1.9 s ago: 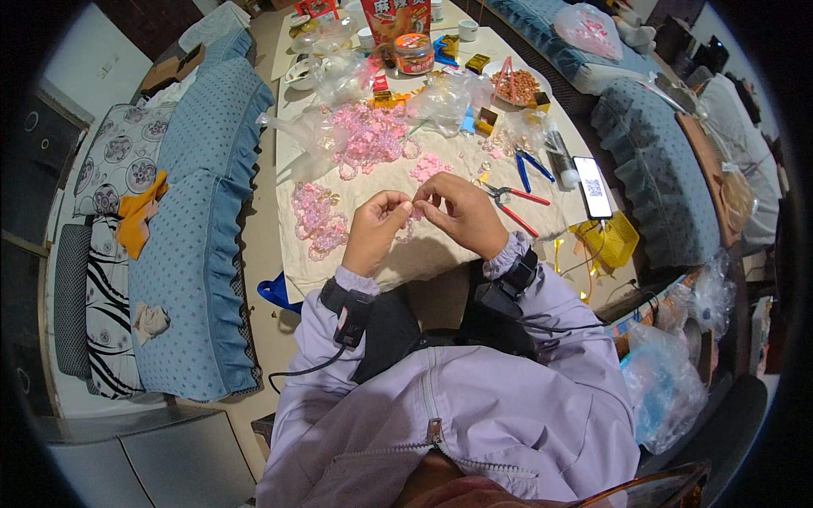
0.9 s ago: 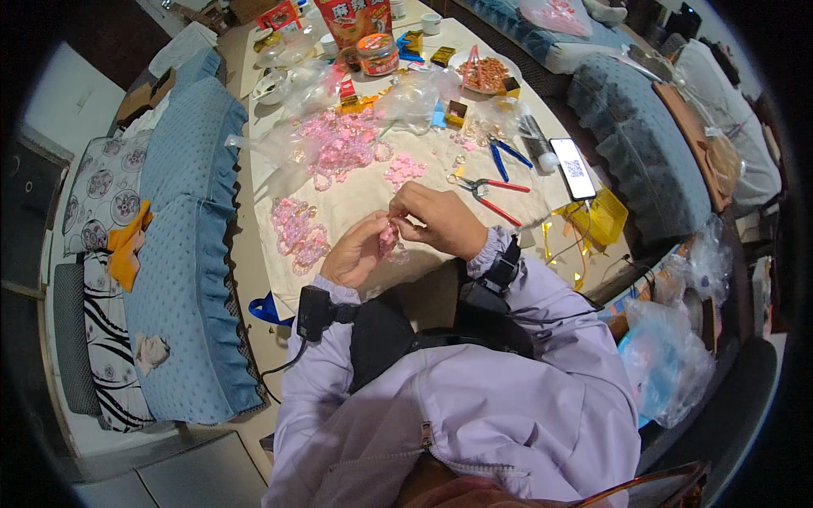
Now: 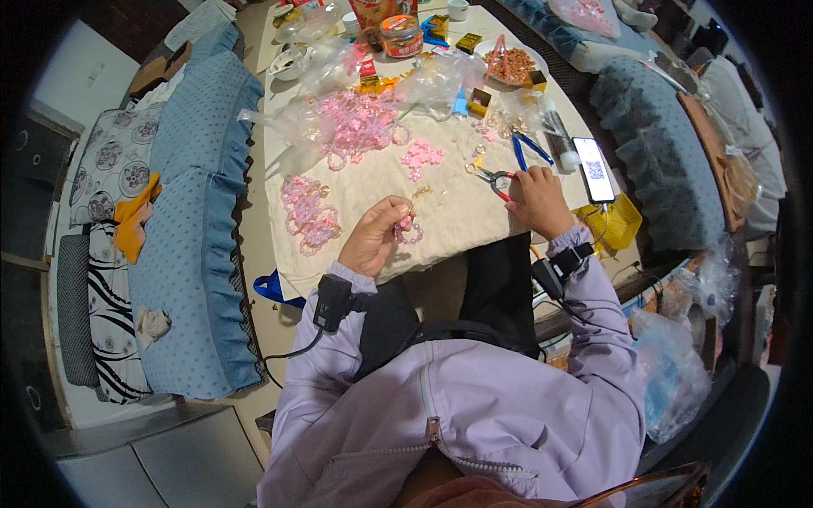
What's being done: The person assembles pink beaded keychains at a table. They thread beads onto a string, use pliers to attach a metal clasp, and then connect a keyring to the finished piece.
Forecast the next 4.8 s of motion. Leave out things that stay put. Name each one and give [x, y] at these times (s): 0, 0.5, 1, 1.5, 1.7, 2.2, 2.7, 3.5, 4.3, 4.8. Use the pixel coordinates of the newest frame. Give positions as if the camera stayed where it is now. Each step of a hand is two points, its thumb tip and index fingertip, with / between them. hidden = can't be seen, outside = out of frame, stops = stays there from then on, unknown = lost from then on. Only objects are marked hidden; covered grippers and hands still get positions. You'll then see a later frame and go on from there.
red-handled pliers: [498, 182] [466, 202] [447, 218] [449, 222] [449, 222] [448, 220] [447, 225] [447, 210] [495, 181] [492, 184]
pink beaded keychain: [406, 229] [411, 221] [415, 235] [414, 235] [414, 235] [414, 231] [414, 235] [405, 213] [389, 186] [379, 184]
left hand: [402, 207]/[405, 209] [402, 207]/[408, 208] [405, 215]/[413, 216] [406, 222]/[416, 217] [405, 222]/[415, 217] [403, 216]/[413, 212] [401, 219]/[409, 215] [404, 206]/[405, 198] [377, 179]/[375, 173] [360, 173]/[361, 168]
right hand: [511, 205]/[519, 175] [487, 227]/[479, 189] [478, 240]/[453, 197] [480, 243]/[457, 203] [479, 244]/[457, 204] [477, 242]/[453, 200] [474, 249]/[454, 212] [472, 236]/[458, 200] [503, 200]/[507, 172] [497, 199]/[500, 174]

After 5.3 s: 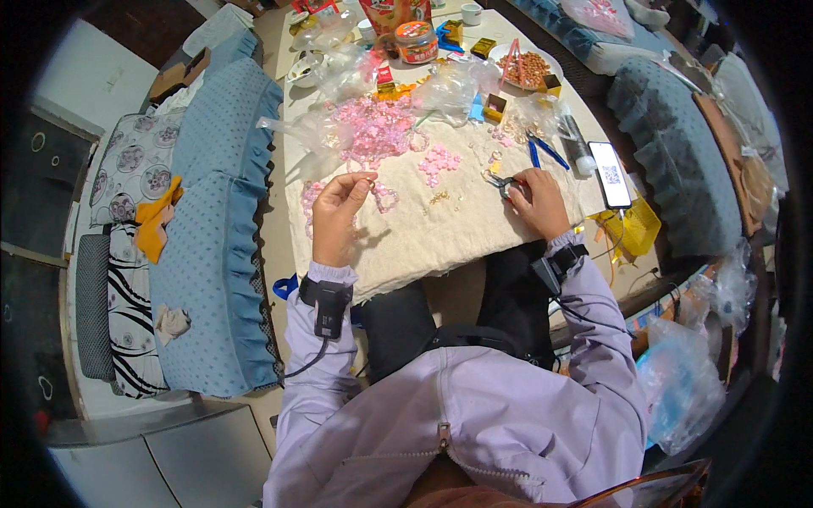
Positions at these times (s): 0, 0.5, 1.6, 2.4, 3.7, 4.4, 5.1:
pink beaded keychain: [384, 197] [411, 173] hidden hidden hidden [344, 208] [344, 208]
pink beaded keychain: hidden hidden hidden hidden [390, 219] [401, 209] [418, 211]
left hand: [364, 180]/[370, 178] [387, 154]/[398, 151] [346, 117]/[347, 111] [356, 224]/[351, 212] [374, 207]/[370, 192] [397, 212]/[398, 212] [416, 210]/[415, 204]
right hand: [513, 193]/[518, 181] [522, 187]/[522, 183] [524, 190]/[523, 188] [528, 187]/[527, 185] [467, 196]/[470, 191] [465, 196]/[467, 191] [425, 205]/[419, 193]

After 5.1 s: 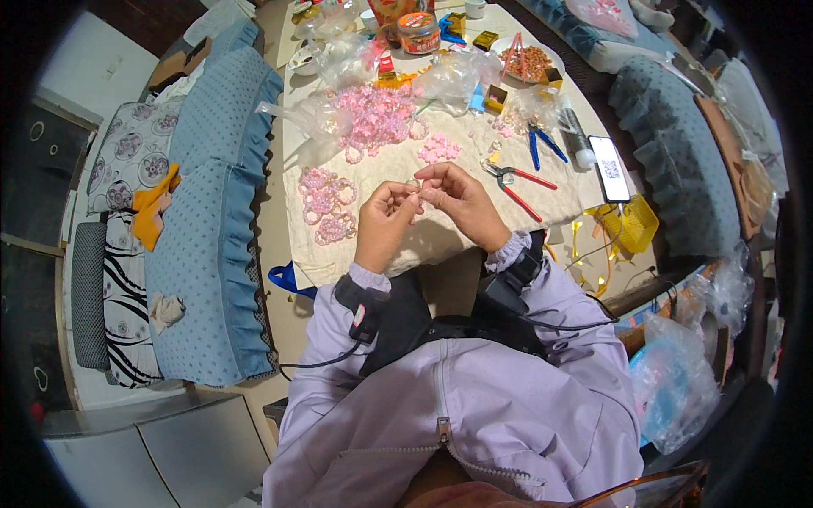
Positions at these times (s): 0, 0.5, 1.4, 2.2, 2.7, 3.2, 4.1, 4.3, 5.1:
pink beaded keychain: [417, 198] [419, 205] [421, 207] [434, 187] [426, 192] [432, 199] [420, 179] [421, 185] [434, 198]
left hand: [415, 197]/[413, 190] [417, 199]/[417, 193] [415, 194]/[422, 182] [406, 180]/[417, 160] [410, 176]/[429, 169] [420, 182]/[422, 161] [401, 159]/[399, 155] [408, 160]/[405, 157] [423, 174]/[422, 164]
right hand: [424, 191]/[418, 179] [428, 189]/[426, 185] [430, 187]/[425, 184] [431, 172]/[432, 169] [430, 170]/[434, 166] [424, 181]/[432, 175] [426, 160]/[420, 140] [425, 157]/[426, 140] [431, 169]/[440, 157]

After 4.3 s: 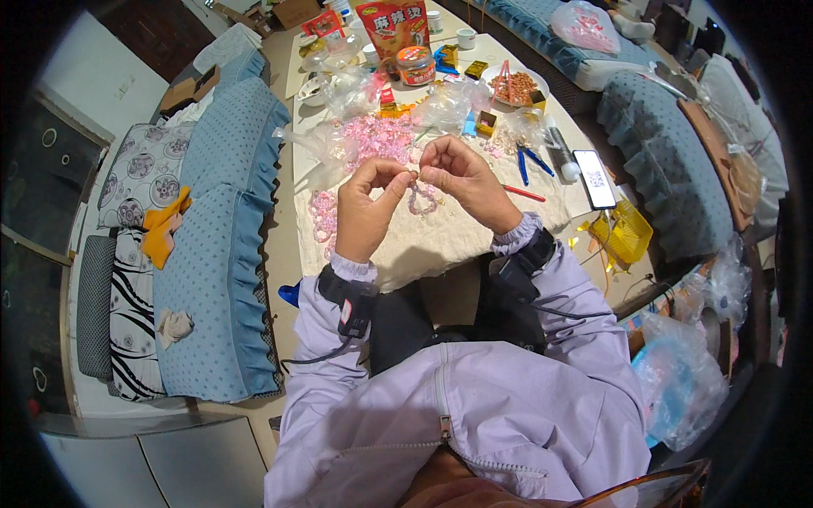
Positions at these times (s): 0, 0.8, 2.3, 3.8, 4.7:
pink beaded keychain: [420, 198] [432, 211] [414, 237] [414, 226] [408, 225]
left hand: [408, 176]/[405, 174] [422, 189]/[421, 181] [406, 225]/[402, 224] [403, 216]/[395, 216] [411, 219]/[400, 216]
right hand: [423, 173]/[423, 158] [428, 185]/[436, 174] [434, 190]/[445, 184] [417, 211]/[414, 211] [415, 218]/[420, 211]

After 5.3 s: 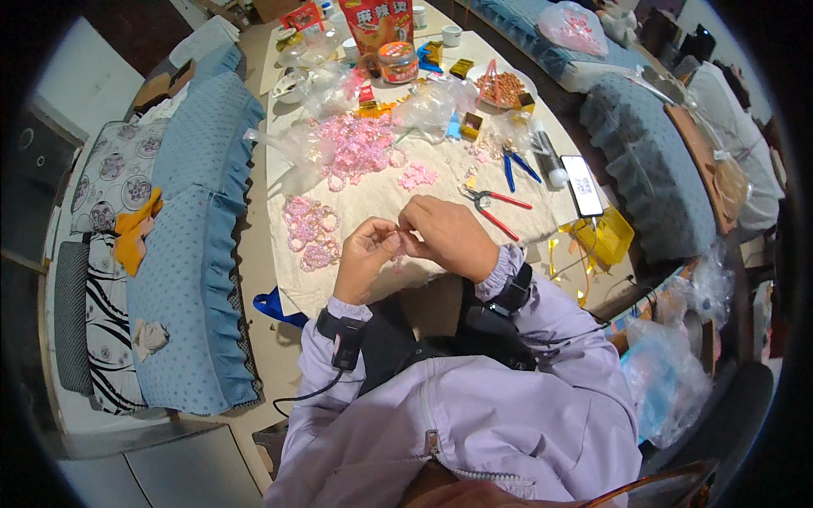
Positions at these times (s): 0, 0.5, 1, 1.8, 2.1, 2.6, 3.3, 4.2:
red-handled pliers: [488, 203] [488, 203] [488, 203] [488, 203] [488, 203] [485, 202] [440, 224] [481, 220]
pink beaded keychain: [399, 251] [400, 251] [404, 256] [400, 240] [400, 242] [399, 233] [401, 234] [401, 226]
left hand: [398, 236]/[397, 231] [398, 237]/[405, 233] [401, 237]/[408, 239] [399, 236]/[393, 227] [396, 229]/[390, 225] [388, 225]/[387, 222] [396, 217]/[391, 214] [388, 225]/[390, 221]
right hand: [406, 242]/[412, 226] [405, 241]/[410, 225] [405, 242]/[411, 228] [403, 234]/[407, 228] [402, 227]/[406, 226] [490, 225]/[507, 198] [454, 215]/[453, 208] [469, 228]/[473, 216]

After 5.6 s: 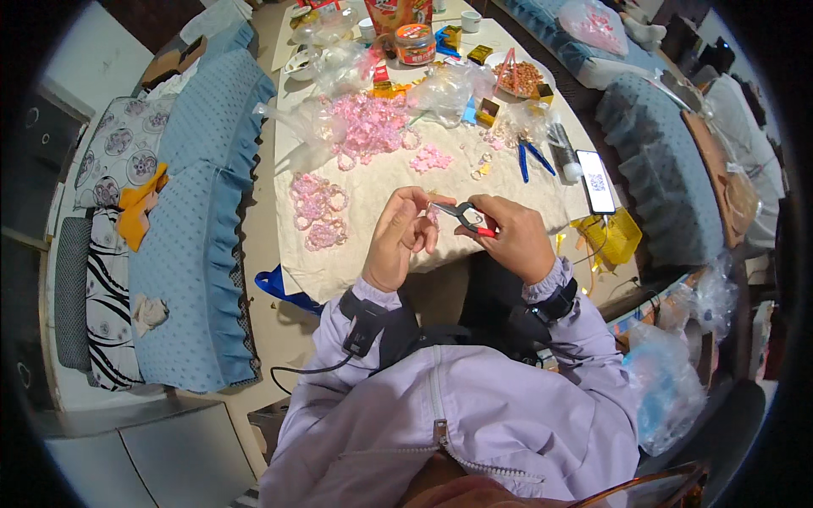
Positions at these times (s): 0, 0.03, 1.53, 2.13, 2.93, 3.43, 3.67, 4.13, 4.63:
pink beaded keychain: [431, 218] [431, 219] [442, 224] [446, 227] [443, 225] [434, 219] [430, 220] [433, 222] [427, 229]
left hand: [414, 202]/[426, 197] [413, 200]/[427, 196] [431, 218]/[437, 205] [435, 219]/[439, 210] [426, 205]/[434, 206] [434, 209]/[437, 200] [435, 212]/[434, 200] [435, 214]/[430, 207] [429, 212]/[426, 213]
right hand: [459, 234]/[474, 206] [461, 233]/[475, 205] [458, 234]/[472, 200] [464, 234]/[478, 209] [455, 238]/[465, 210] [454, 230]/[470, 219] stops

